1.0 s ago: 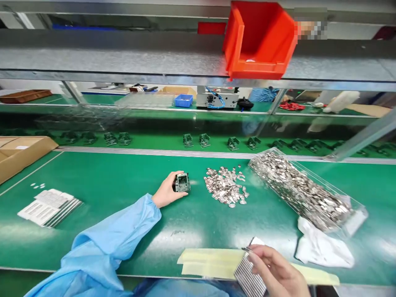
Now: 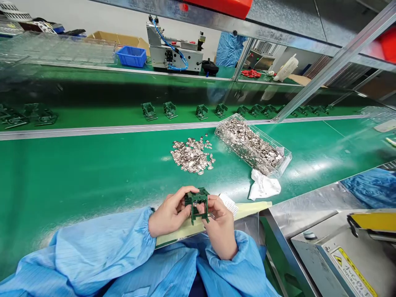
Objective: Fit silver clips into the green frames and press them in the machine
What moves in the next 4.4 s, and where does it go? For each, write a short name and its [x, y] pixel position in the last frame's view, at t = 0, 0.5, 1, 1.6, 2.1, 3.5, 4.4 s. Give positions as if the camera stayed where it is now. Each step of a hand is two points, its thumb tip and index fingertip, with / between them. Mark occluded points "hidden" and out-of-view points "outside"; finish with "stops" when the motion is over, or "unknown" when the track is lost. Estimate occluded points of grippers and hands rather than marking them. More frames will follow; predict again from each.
green plastic frame: hidden hidden hidden hidden hidden outside [315, 268]
green plastic frame: [197, 204] [199, 211] [238, 215] [247, 208] [245, 207] hidden outside
left hand: [194, 207]/[199, 192] [198, 210]/[200, 198] [235, 215]/[232, 200] [244, 209]/[241, 195] [238, 209]/[238, 193] outside [330, 283]/[314, 247]
right hand: [199, 205]/[199, 209] [201, 211]/[203, 216] [248, 233]/[239, 232] [228, 229]/[220, 240] [251, 222]/[248, 219] unknown

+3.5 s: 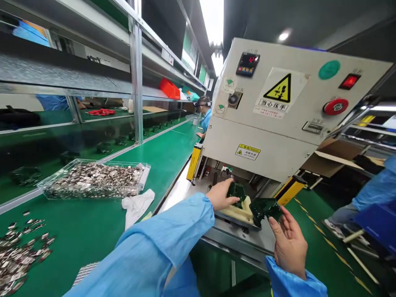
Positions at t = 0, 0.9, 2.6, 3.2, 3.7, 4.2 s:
green plastic frame: [236, 193] [174, 225] outside outside stops
green plastic frame: [265, 210] [237, 193] hidden hidden hidden hidden
left hand: [240, 201]/[234, 180] [179, 228]/[178, 211] unknown
right hand: [270, 215]/[280, 205] [239, 198]/[236, 185] [133, 225]/[140, 217] [6, 206]/[26, 207] [41, 200]/[49, 200] unknown

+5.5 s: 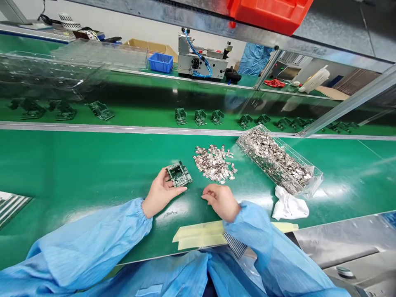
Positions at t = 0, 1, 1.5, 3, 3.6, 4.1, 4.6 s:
green plastic frame: [179, 174] [214, 212] [216, 220] [267, 220] [273, 229] [273, 233] hidden
left hand: [187, 188]/[177, 170] [214, 217]/[214, 201] [216, 223]/[218, 207] [273, 229]/[263, 211] [270, 233]/[271, 217] [270, 235]/[271, 220] outside
right hand: [203, 196]/[205, 199] [221, 214]/[220, 217] [222, 220]/[226, 224] [247, 253]/[246, 265] [275, 233]/[273, 233] [280, 239]/[286, 231] unknown

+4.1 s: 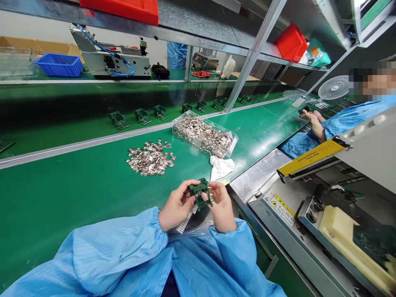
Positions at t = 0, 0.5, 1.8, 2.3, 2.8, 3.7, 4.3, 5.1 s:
green plastic frame: [373, 243] [373, 243] [263, 213] [243, 192] [89, 121] [104, 122] stops
green plastic frame: [200, 193] [382, 290] outside hidden hidden hidden hidden hidden
green plastic frame: outside outside outside outside outside outside [139, 201] [148, 202]
left hand: [198, 196]/[199, 184] [313, 242]/[325, 221] [262, 222]/[272, 205] [236, 208]/[249, 186] [98, 123]/[81, 114] [76, 141]/[54, 134] [164, 209]/[159, 188] [163, 204]/[163, 191]
right hand: [204, 195]/[211, 186] outside unknown

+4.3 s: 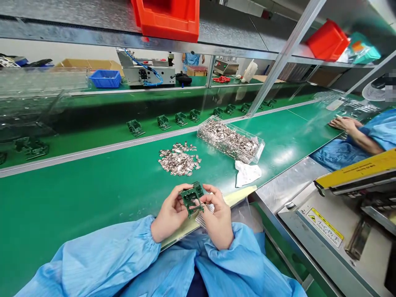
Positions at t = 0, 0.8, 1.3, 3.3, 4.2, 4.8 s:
green plastic frame: [192, 198] [197, 201] [202, 205] [208, 190] [218, 194] [285, 238]
left hand: [197, 209]/[192, 188] [196, 204]/[194, 192] [199, 209]/[198, 197] [212, 196]/[211, 183] [212, 200]/[214, 189] [265, 237]/[276, 219]
right hand: [198, 200]/[198, 203] [201, 203]/[201, 204] [204, 207]/[204, 209] [230, 206]/[228, 203] [218, 197]/[219, 202] [275, 262]/[277, 221]

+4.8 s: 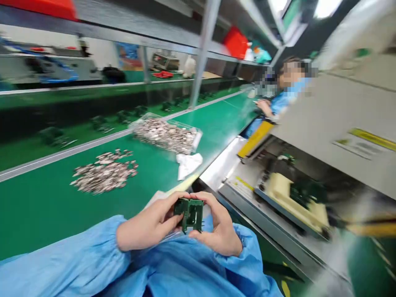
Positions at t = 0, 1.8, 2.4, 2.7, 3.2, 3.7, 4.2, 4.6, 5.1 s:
green plastic frame: [306, 192] [229, 193] [40, 141] [57, 138] stops
green plastic frame: outside outside outside outside outside outside [94, 194] [120, 192] [110, 193]
left hand: [186, 219]/[197, 197] [224, 206]/[232, 187] [44, 141]/[16, 134] outside outside outside [125, 201]/[109, 194] [144, 198]/[127, 193] [139, 200]/[125, 195]

